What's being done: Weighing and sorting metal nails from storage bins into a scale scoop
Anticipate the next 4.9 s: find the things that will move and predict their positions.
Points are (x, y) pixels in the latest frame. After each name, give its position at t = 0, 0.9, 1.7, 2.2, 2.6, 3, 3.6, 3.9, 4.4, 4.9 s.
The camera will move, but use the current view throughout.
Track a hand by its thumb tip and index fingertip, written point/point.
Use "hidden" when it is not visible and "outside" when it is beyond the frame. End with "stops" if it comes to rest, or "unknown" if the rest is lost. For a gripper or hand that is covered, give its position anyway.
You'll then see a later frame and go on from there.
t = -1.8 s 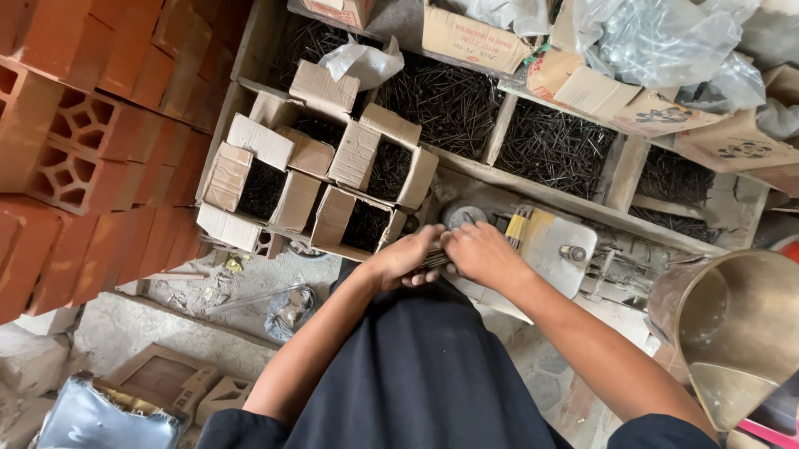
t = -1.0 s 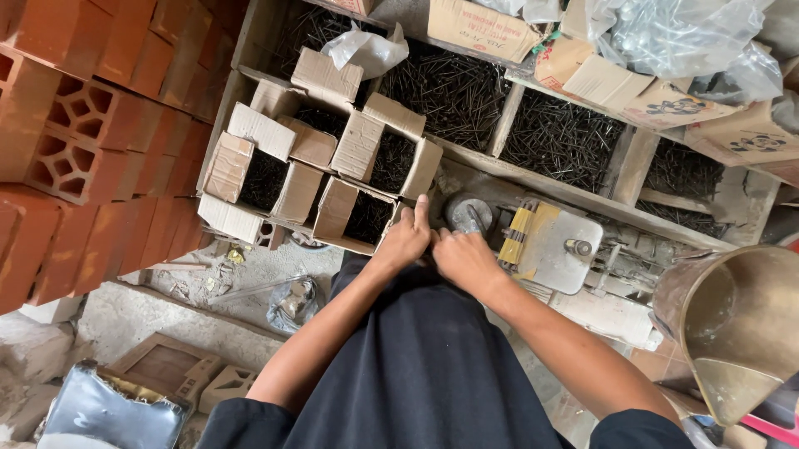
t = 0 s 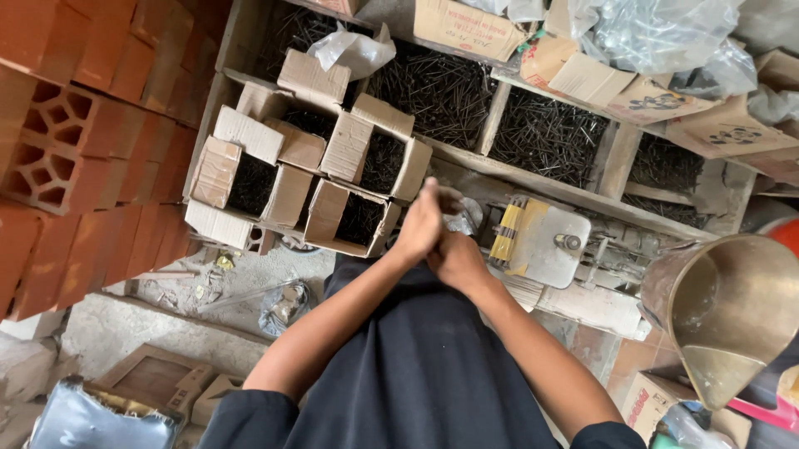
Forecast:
bundle of long metal nails: hidden (452, 245) (431, 239) (429, 233) (418, 240) (414, 232) stops
left hand: (431, 178)/(465, 197) (468, 263)/(468, 268) (451, 236)/(458, 240) (442, 233)/(453, 235) (431, 239)/(445, 243) stops
right hand: (426, 250)/(438, 257) (437, 224)/(410, 226) (441, 227)/(422, 205) (446, 219)/(438, 211) (462, 158)/(464, 156) (424, 221)/(427, 219) (435, 211)/(435, 214) (437, 172)/(437, 163) (415, 224)/(414, 211) (440, 149)/(445, 138)

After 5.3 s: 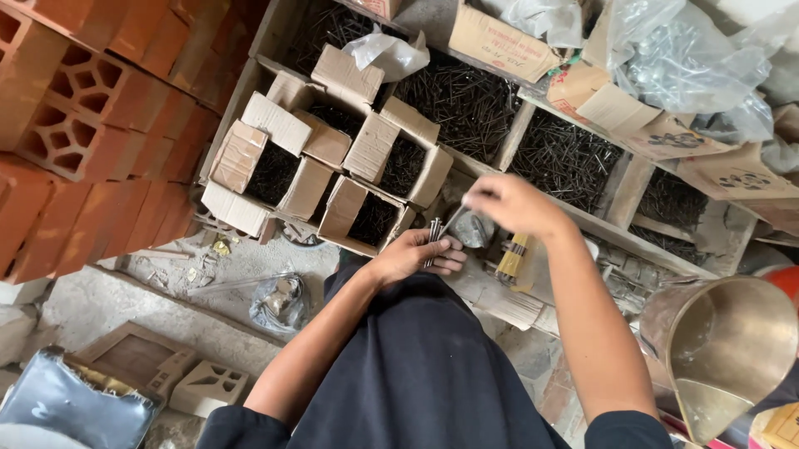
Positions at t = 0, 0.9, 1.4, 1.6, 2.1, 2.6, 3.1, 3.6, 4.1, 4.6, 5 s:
bundle of long metal nails: (433, 237) (436, 234) (437, 230) (438, 231) (448, 224) hidden hidden hidden hidden hidden hidden
a few loose metal nails: hidden hidden hidden hidden hidden hidden (681, 315) (681, 315) (656, 310) (713, 321) (551, 301)
left hand: (450, 242)/(461, 247) (450, 240)/(462, 245) (454, 235)/(466, 243) (455, 234)/(467, 241) (459, 235)/(469, 244) (462, 230)/(459, 241) (487, 248)/(480, 262) (481, 241)/(486, 228) (499, 268)/(504, 264) (516, 283)/(514, 273) (569, 298)/(572, 294)
right hand: (469, 202)/(464, 203) (485, 163)/(495, 152) (497, 151)/(502, 137) (440, 223)/(437, 219) (460, 209)/(458, 217) (487, 195)/(484, 191) (476, 257)/(477, 251) (713, 323)/(698, 319) (655, 331)/(650, 334) (705, 330)/(699, 327) (555, 319)/(546, 319)

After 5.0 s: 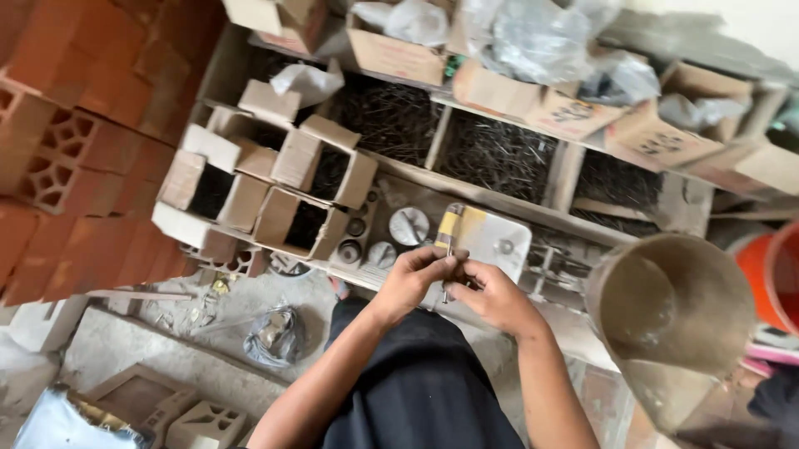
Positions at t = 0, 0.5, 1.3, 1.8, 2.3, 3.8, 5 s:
a few loose metal nails: (447, 269) (364, 247) (337, 239) (331, 231) hidden hidden hidden
left hand: (455, 260)/(461, 258) (366, 236)/(378, 238) (329, 244)/(340, 244) (329, 246)/(338, 250) (308, 211)/(334, 222) (441, 236)/(443, 223) (478, 277)/(466, 238)
right hand: (451, 286)/(444, 287) (360, 238)/(357, 231) (346, 194)/(351, 184) (326, 211)/(325, 208) (273, 238)/(283, 201) (482, 257)/(473, 233) (466, 241)/(464, 224)

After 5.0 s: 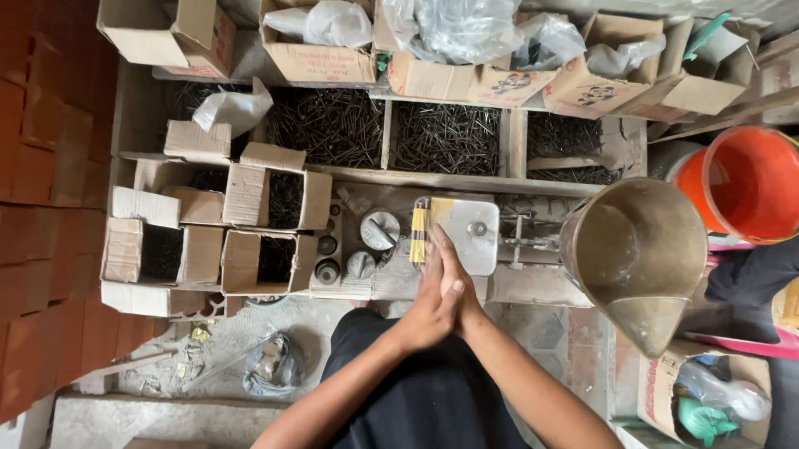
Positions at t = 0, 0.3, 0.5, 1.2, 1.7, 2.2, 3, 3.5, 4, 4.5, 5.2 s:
large handful of metal nails: hidden hidden hidden hidden hidden hidden (458, 135) (471, 143) (477, 140) (590, 135) (603, 241)
left hand: (466, 281)/(443, 240) (454, 212)/(437, 182) (440, 219)/(437, 208) (420, 254)/(428, 245) (421, 237)/(431, 230) (426, 231)/(435, 225) (440, 238)/(448, 231) (481, 245)/(469, 220) (487, 244)/(471, 219) (485, 243)/(470, 218) (476, 253)/(469, 222)
right hand: (444, 244)/(436, 224) (485, 216)/(451, 225) (492, 173)/(480, 180) (462, 134)/(488, 130) (448, 129)/(486, 115) (442, 137)/(471, 120) (453, 146)/(468, 128) (475, 146)/(478, 142) (473, 143)/(484, 124) (594, 144)/(602, 113) (594, 262)/(606, 250)

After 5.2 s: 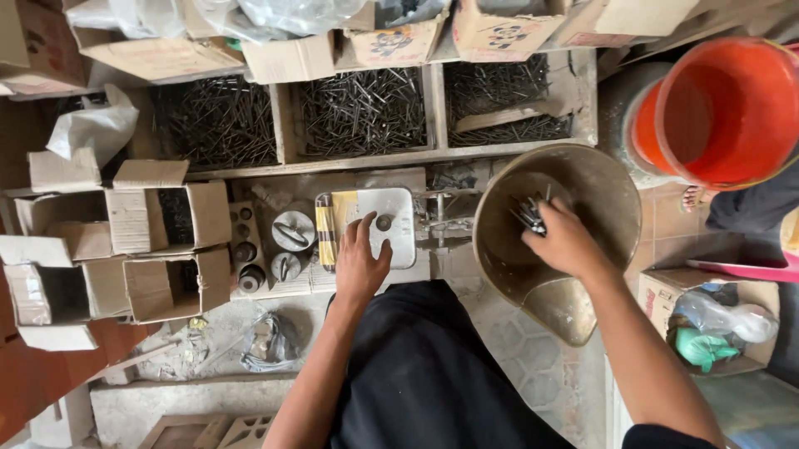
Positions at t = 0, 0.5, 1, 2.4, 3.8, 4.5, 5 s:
large handful of metal nails: (532, 213) (524, 212) (519, 215) (519, 192) stops
left hand: (387, 247)/(375, 213) (392, 243)/(378, 212) (393, 241)/(379, 211) (343, 275)/(328, 248) (312, 178)/(319, 161) (313, 172)/(317, 168) (310, 179)/(318, 169)
right hand: (521, 239)/(536, 223) (516, 237)/(528, 216) (517, 242)/(531, 212) (348, 141)/(385, 102) (360, 152)/(380, 118) (387, 130)/(393, 110) (391, 125)/(398, 109)

